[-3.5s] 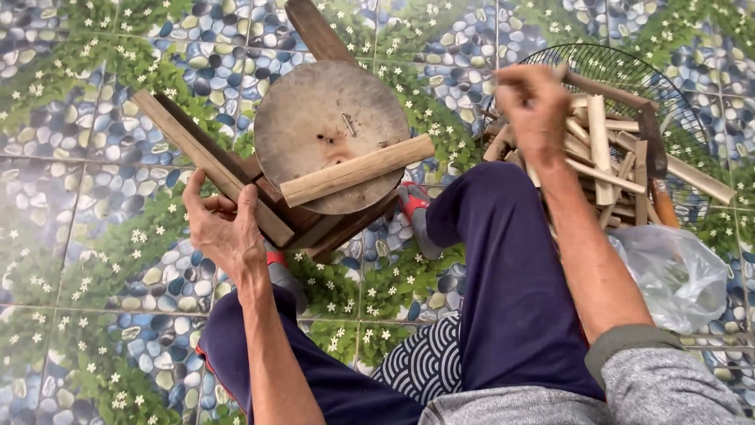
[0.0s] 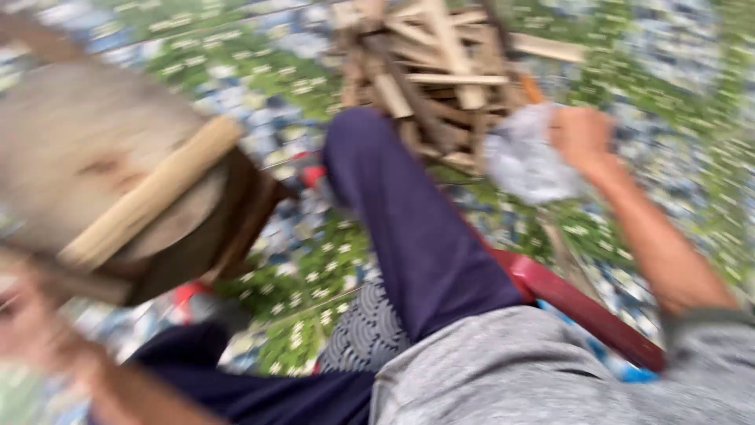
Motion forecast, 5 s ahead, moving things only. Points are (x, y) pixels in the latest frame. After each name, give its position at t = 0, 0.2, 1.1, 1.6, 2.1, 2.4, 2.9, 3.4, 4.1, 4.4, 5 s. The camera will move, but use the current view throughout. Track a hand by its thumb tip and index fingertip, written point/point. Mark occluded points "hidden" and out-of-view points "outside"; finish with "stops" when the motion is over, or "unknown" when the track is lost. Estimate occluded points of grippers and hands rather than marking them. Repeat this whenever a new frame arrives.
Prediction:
long wooden slat: (53, 275) outside outside outside outside outside outside outside outside outside outside
short wooden slat: (151, 192) (151, 192) (132, 180) (115, 141) (217, 75) (217, 84) (127, 118) (123, 133) (148, 137) (144, 125) (169, 136)
left hand: (18, 271)/(28, 292) (21, 260)/outside (5, 255)/outside outside outside outside outside outside outside (0, 189)/outside (30, 189)/outside
right hand: (557, 131)/(562, 137) (465, 85)/(464, 82) (131, 203)/(88, 174) (121, 165)/(77, 126) (203, 42)/(207, 44) (201, 53)/(204, 57) (92, 109)/(103, 40) (126, 109)/(49, 108) (146, 187)/(114, 158) (136, 183)/(104, 149) (153, 189)/(119, 163)

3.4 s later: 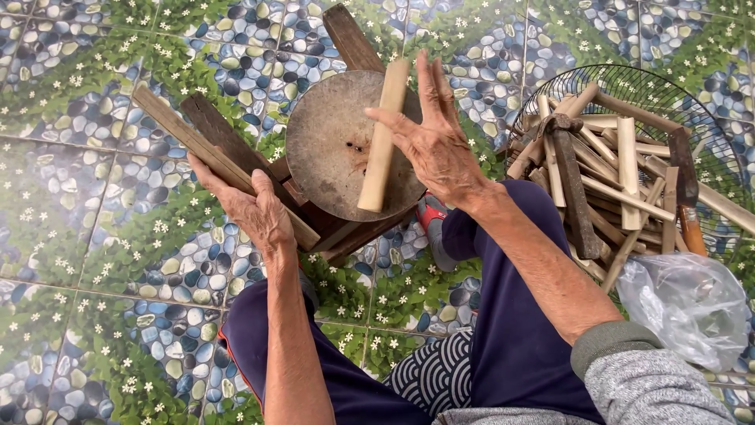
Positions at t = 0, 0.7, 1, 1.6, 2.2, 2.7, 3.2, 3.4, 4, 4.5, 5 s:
long wooden slat: (225, 168) (276, 127) (296, 129) (293, 130) (295, 137) (296, 140) (297, 139) (298, 140) (297, 136) stops
short wooden slat: (383, 135) (403, 144) (411, 136) (420, 151) stops
left hand: (250, 171)/(184, 157) (300, 130)/(238, 101) (317, 141)/(268, 109) (316, 146)/(308, 115) (316, 147)/(307, 116) (316, 146)/(306, 117) (316, 144)/(305, 116) (301, 147)/(309, 123) (318, 172)/(320, 147) (319, 153)/(272, 122) (305, 152)/(294, 125)
right hand: (399, 121)/(366, 103) (387, 179)/(380, 150) (391, 174)/(381, 143) (396, 183)/(386, 156) (396, 188)/(381, 164) (394, 187)/(379, 164) (391, 185)/(375, 167) (391, 184)/(375, 165) (390, 185)/(375, 166) stops

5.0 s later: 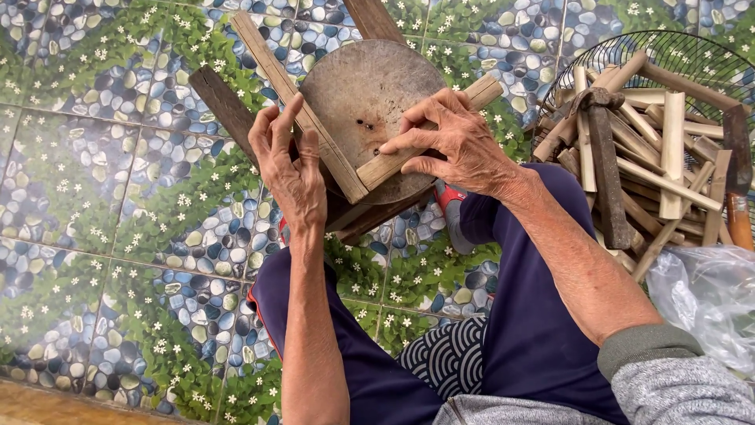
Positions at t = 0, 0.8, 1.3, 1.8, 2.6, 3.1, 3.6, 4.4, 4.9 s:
long wooden slat: (298, 107) (300, 111) (271, 136) (271, 134) (266, 72) (222, 101) (321, 166) (319, 160) (312, 145)
left hand: (309, 130)/(298, 102) (317, 165)/(349, 142) (313, 173)/(321, 165) (316, 158)/(314, 159) (300, 163)/(283, 140) (272, 163)/(250, 132) (283, 151)/(286, 150) (295, 142)/(300, 141) (292, 136)/(308, 113)

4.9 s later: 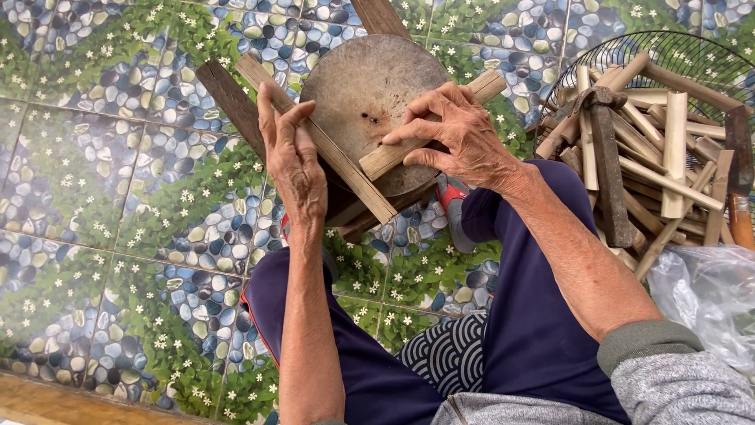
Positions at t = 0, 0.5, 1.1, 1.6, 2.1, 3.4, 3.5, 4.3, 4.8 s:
long wooden slat: (316, 138) (316, 129) (316, 128) (302, 115) (304, 115) (299, 118) (285, 119) (336, 169) (341, 175)
left hand: (297, 129)/(313, 107) (322, 126)/(303, 84) (339, 145)/(312, 106) (318, 130)/(287, 83) (292, 124)/(298, 99) (332, 134)/(274, 91) (316, 141)/(256, 96) (336, 187)/(337, 139) (333, 175)/(358, 142)

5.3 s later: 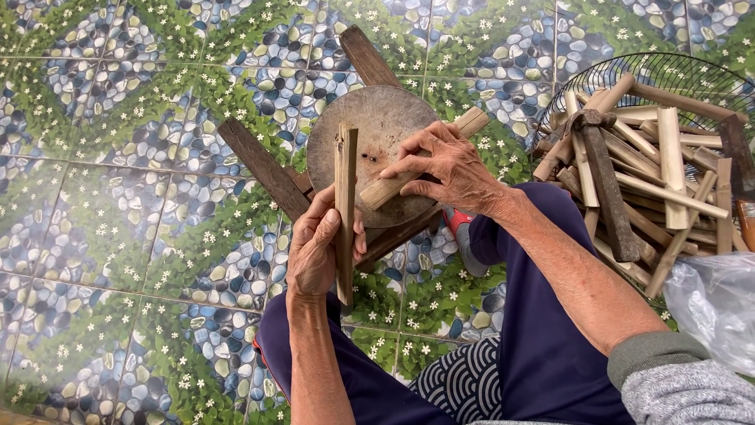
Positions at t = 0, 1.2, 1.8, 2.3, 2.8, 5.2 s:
long wooden slat: (346, 213) (338, 211) (316, 224) (303, 236) (296, 237) hidden
short wooden slat: (423, 159) (425, 158) (424, 140) (400, 119) (394, 113) (394, 113)
left hand: (333, 212)/(352, 183) (335, 210)/(335, 182) (326, 218)/(322, 189) (331, 217)/(327, 204) (346, 207)/(332, 200) unknown
right hand: (399, 191)/(390, 173) (399, 191)/(389, 175) (381, 172)/(375, 154) (380, 147)/(372, 125) (367, 192)/(367, 182) outside/(744, 296)

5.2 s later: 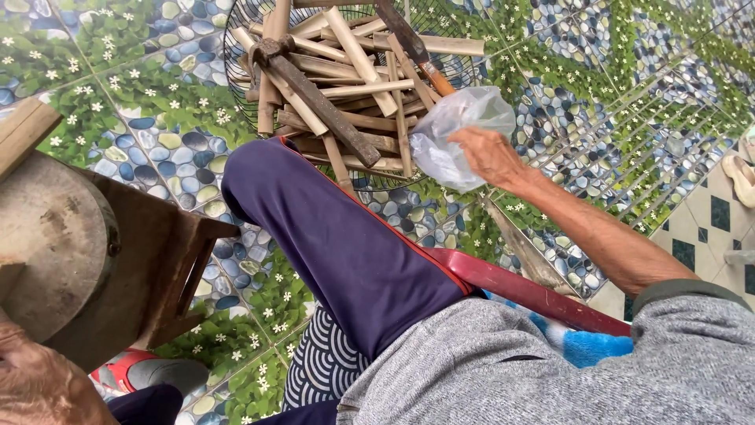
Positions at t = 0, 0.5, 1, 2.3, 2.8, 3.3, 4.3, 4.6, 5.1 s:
long wooden slat: hidden hidden outside outside outside outside (92, 355) (88, 355) (59, 371)
short wooden slat: (17, 142) (17, 142) (17, 142) (17, 142) (39, 170) (36, 135) (117, 174) (116, 178) (136, 228)
right hand: (467, 144)/(447, 142) (461, 141)/(444, 138) (431, 132)/(438, 129) (68, 237)/(63, 242) outside outside (35, 268)/(57, 226) (35, 261)/(51, 231) (52, 288)/(61, 275)

